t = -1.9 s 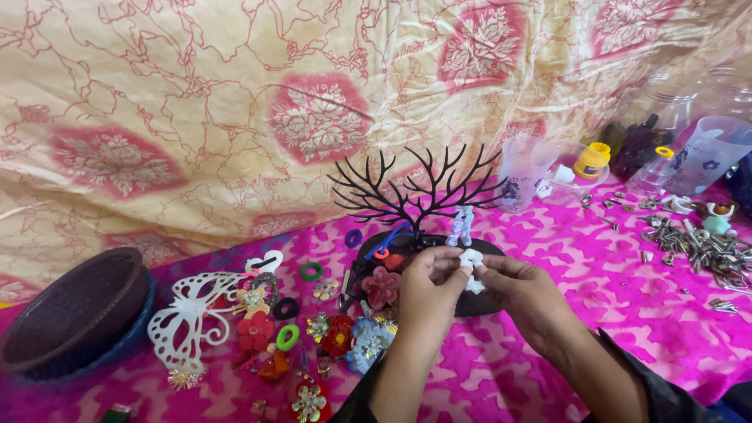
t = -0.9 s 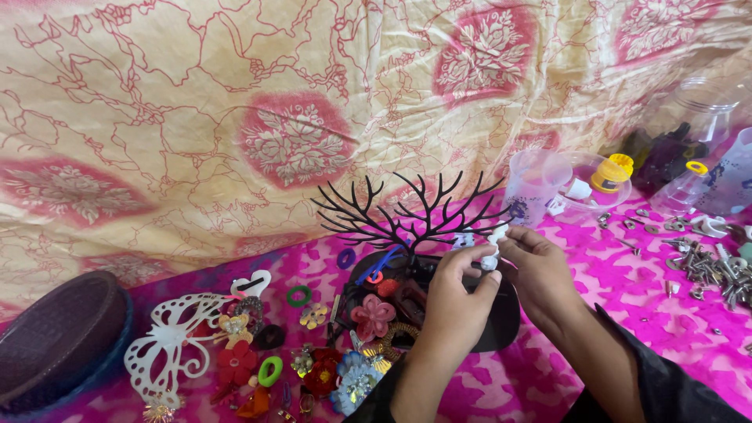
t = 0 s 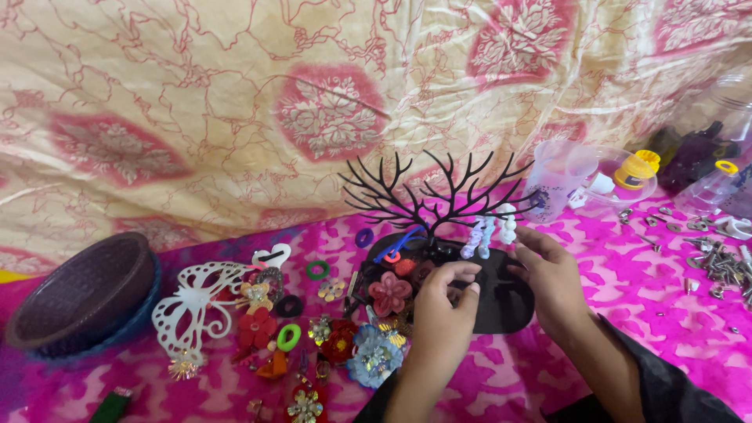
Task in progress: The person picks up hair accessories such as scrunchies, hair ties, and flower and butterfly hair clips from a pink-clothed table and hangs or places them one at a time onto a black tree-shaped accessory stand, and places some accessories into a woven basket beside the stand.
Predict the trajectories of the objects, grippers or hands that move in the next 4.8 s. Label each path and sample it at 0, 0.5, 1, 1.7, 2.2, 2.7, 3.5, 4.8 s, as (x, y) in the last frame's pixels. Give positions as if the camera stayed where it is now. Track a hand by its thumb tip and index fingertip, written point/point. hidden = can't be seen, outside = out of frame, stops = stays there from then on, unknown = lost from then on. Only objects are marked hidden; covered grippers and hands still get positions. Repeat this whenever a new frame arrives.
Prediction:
light blue scrunchie: (372, 347) (372, 347) (372, 347) (376, 357) (414, 317) (515, 269) (505, 218) (509, 236)
left hand: (476, 288)/(476, 267) (337, 309)/(337, 300) (320, 349)/(319, 335) (353, 373)/(346, 363) (393, 321)/(384, 313) (498, 283)/(486, 269) (491, 261)/(491, 247) (291, 342)/(285, 328)
right hand: (518, 248)/(516, 231) (448, 314)/(445, 305) (415, 369)/(410, 331) (416, 364)/(414, 348) (442, 319)/(428, 316) (544, 264)/(530, 261) (516, 220)/(519, 213) (399, 358)/(400, 338)

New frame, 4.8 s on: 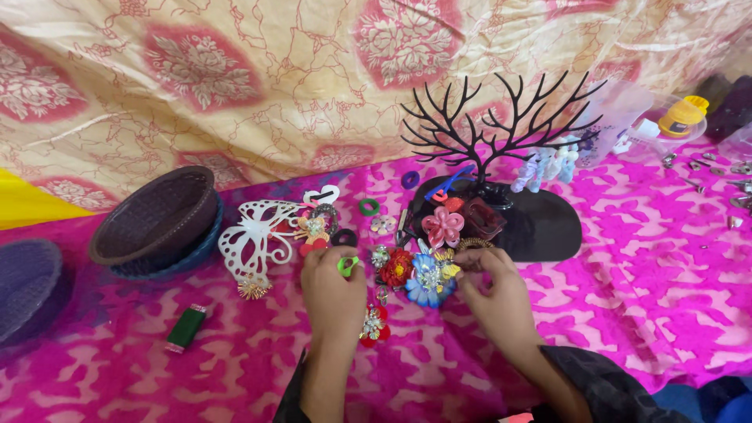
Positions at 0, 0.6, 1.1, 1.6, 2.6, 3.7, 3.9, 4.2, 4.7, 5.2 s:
blue flower hair clip: (429, 280) (414, 287) (435, 241) (498, 214) (518, 227) (422, 248) (421, 248) (427, 231) (395, 191) (430, 203)
dark purple woven basket: (154, 217) (154, 217) (154, 217) (154, 217) (154, 217) (146, 222) (134, 223) (145, 152) (418, 223) (448, 251)
left hand: (357, 264)/(351, 252) (400, 291)/(398, 274) (417, 263)/(407, 226) (464, 217)/(476, 197) (419, 224)/(402, 215) (181, 225)/(178, 238) (166, 234)/(152, 242) (182, 222)/(145, 225) (387, 268)/(359, 228) (403, 283)/(393, 247)
right hand: (461, 278)/(462, 260) (436, 288)/(409, 251) (452, 260)/(455, 244) (518, 236)/(521, 209) (526, 233)/(522, 202) (436, 253)/(432, 248) (437, 254)/(432, 246) (449, 238)/(446, 224) (423, 204)/(423, 185) (456, 209)/(457, 178)

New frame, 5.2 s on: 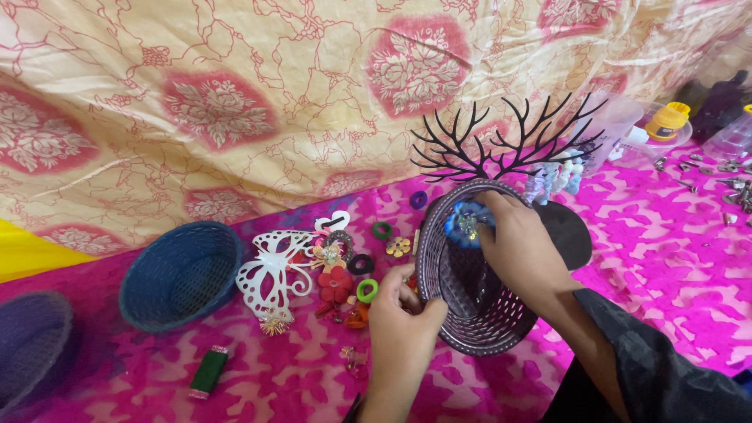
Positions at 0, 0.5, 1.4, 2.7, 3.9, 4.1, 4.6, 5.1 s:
blue flower hair clip: (469, 224) (628, 237) stops
dark purple woven basket: (479, 268) (472, 268) (612, 261) (647, 248) stops
pink flower claw clip: (459, 239) (459, 239) (459, 239) (456, 236) (460, 249) (464, 248) (479, 215) (505, 206)
left hand: (437, 303)/(421, 268) (432, 296)/(421, 276) (446, 274)/(438, 258) (461, 259)/(466, 236) (465, 260)/(459, 240) (465, 254)/(455, 230) (478, 217)/(470, 217) (505, 210)/(496, 214)
right hand: (482, 227)/(479, 196) (490, 222)/(492, 195) (645, 274)/(644, 268) (538, 239)/(536, 218) (472, 268)/(473, 241) (481, 249)/(479, 236) (517, 205)/(495, 214) (522, 221)/(509, 213)

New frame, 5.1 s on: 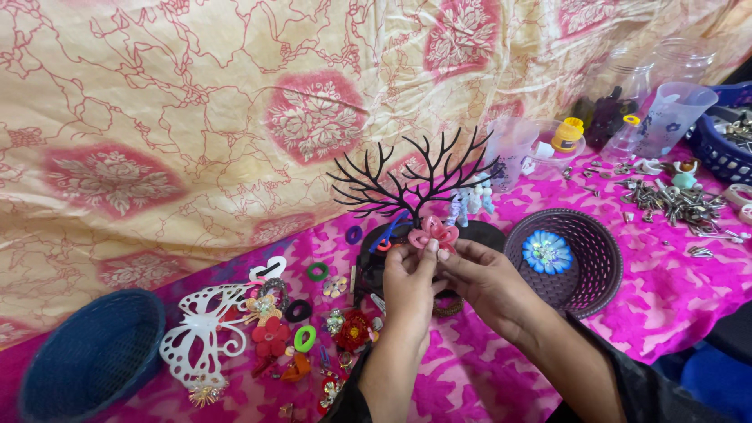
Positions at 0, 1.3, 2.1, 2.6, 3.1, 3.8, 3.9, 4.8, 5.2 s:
pink flower claw clip: (434, 236) (469, 126) (457, 135) (461, 127) (469, 129) stops
yellow butterfly hair clip: (401, 311) (401, 311) (401, 311) (401, 311) (401, 311) (401, 311) (401, 311) (397, 309) (388, 287)
left hand: (431, 242)/(426, 245) (444, 313)/(421, 274) (440, 317)/(422, 273) (439, 320)/(422, 273) (438, 315)/(420, 272) (373, 315)/(368, 300) (356, 318)/(351, 304) (365, 328)/(363, 314) (394, 295)/(385, 277)
right hand: (446, 252)/(436, 243) (485, 124)/(491, 102) (463, 129)/(466, 100) (467, 127)/(472, 94) (498, 143)/(508, 109) (446, 296)/(436, 290) (436, 300)/(428, 292) (415, 305)/(418, 297) (420, 291)/(428, 288)

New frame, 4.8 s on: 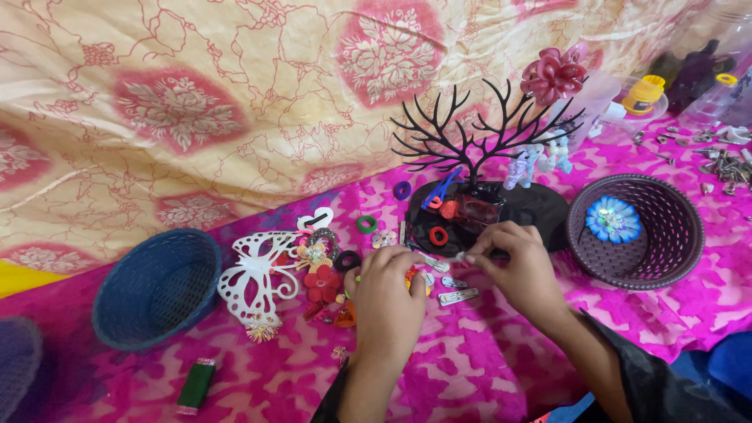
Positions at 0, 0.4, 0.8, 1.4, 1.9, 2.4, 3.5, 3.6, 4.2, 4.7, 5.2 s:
yellow butterfly hair clip: (463, 257) (477, 226) (492, 221) (579, 215) (594, 233) hidden (608, 236) stops
brown spiral hair tie: (495, 257) (495, 257) (495, 257) (495, 257) (495, 257) (495, 257) (614, 99) (607, 94) (592, 113) (574, 132) (577, 137)
left hand: (421, 276)/(418, 263) (466, 242)/(457, 222) (473, 209)/(476, 215) (544, 233)/(534, 219) (503, 235)/(498, 229) (453, 245)/(449, 239) (490, 223)/(486, 215) (492, 223)/(488, 215) (484, 229)/(481, 222) (481, 236)/(478, 228) (408, 240)/(407, 232)
right hand: (470, 259)/(474, 251) (493, 240)/(504, 237) (514, 214)/(509, 204) (605, 222)/(596, 215) (616, 230)/(611, 215) (564, 219)/(560, 205) (631, 109)/(634, 99) (629, 102)/(630, 92) (603, 125)/(609, 114) (582, 147)/(585, 134) (568, 195)/(567, 186)

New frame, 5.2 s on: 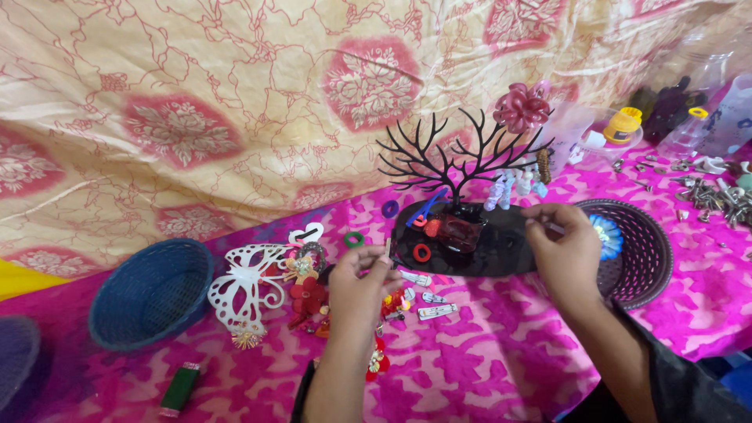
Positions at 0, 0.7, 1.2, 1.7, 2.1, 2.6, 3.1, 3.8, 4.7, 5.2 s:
dark purple woven basket: (613, 253) (613, 253) (613, 253) (613, 253) (613, 253) (613, 253) (613, 253) (610, 250) (631, 251) (628, 243)
red flower clip with yellow center: (386, 297) (393, 301) (392, 301) (393, 293) (399, 272) (435, 255) (506, 233) (566, 247) (601, 233) (601, 233)
left hand: (385, 259)/(384, 252) (375, 308)/(371, 294) (387, 319)/(375, 286) (382, 305)/(376, 280) (390, 276)/(378, 257) (423, 253)/(415, 249) (495, 249)/(482, 243) (554, 285)/(545, 273) (569, 274)/(558, 259) (559, 277)/(538, 256)
right hand: (530, 221)/(530, 212) (410, 310)/(407, 291) (399, 314)/(403, 289) (400, 297)/(402, 281) (408, 282)/(409, 266) (453, 253)/(444, 244) (540, 233)/(528, 225) (590, 243)/(589, 230) (585, 225)/(582, 218) (588, 223)/(584, 216)

